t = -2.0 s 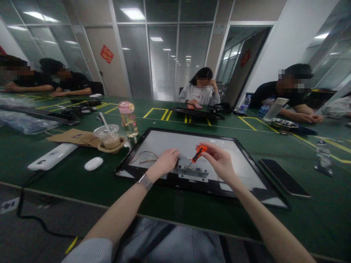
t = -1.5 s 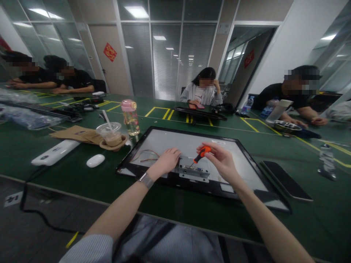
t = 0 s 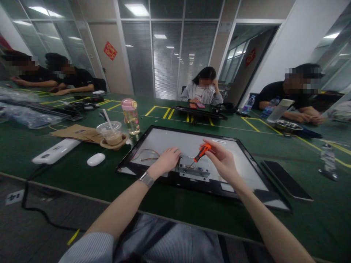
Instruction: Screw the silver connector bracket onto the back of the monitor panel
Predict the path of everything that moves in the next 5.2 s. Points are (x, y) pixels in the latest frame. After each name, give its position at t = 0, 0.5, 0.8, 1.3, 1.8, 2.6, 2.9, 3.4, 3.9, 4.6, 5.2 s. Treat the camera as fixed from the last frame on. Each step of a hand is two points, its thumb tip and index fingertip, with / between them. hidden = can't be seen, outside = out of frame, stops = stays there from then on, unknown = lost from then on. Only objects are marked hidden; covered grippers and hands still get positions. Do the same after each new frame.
right hand: (206, 151)/(202, 141) (202, 154)/(201, 149) (202, 156)/(201, 151) (204, 155)/(199, 148) (205, 154)/(202, 148) (208, 150)/(204, 145) (209, 148)/(203, 140) (209, 149)/(203, 141) (204, 153)/(202, 148) (207, 153)/(202, 146) (206, 153)/(201, 144)

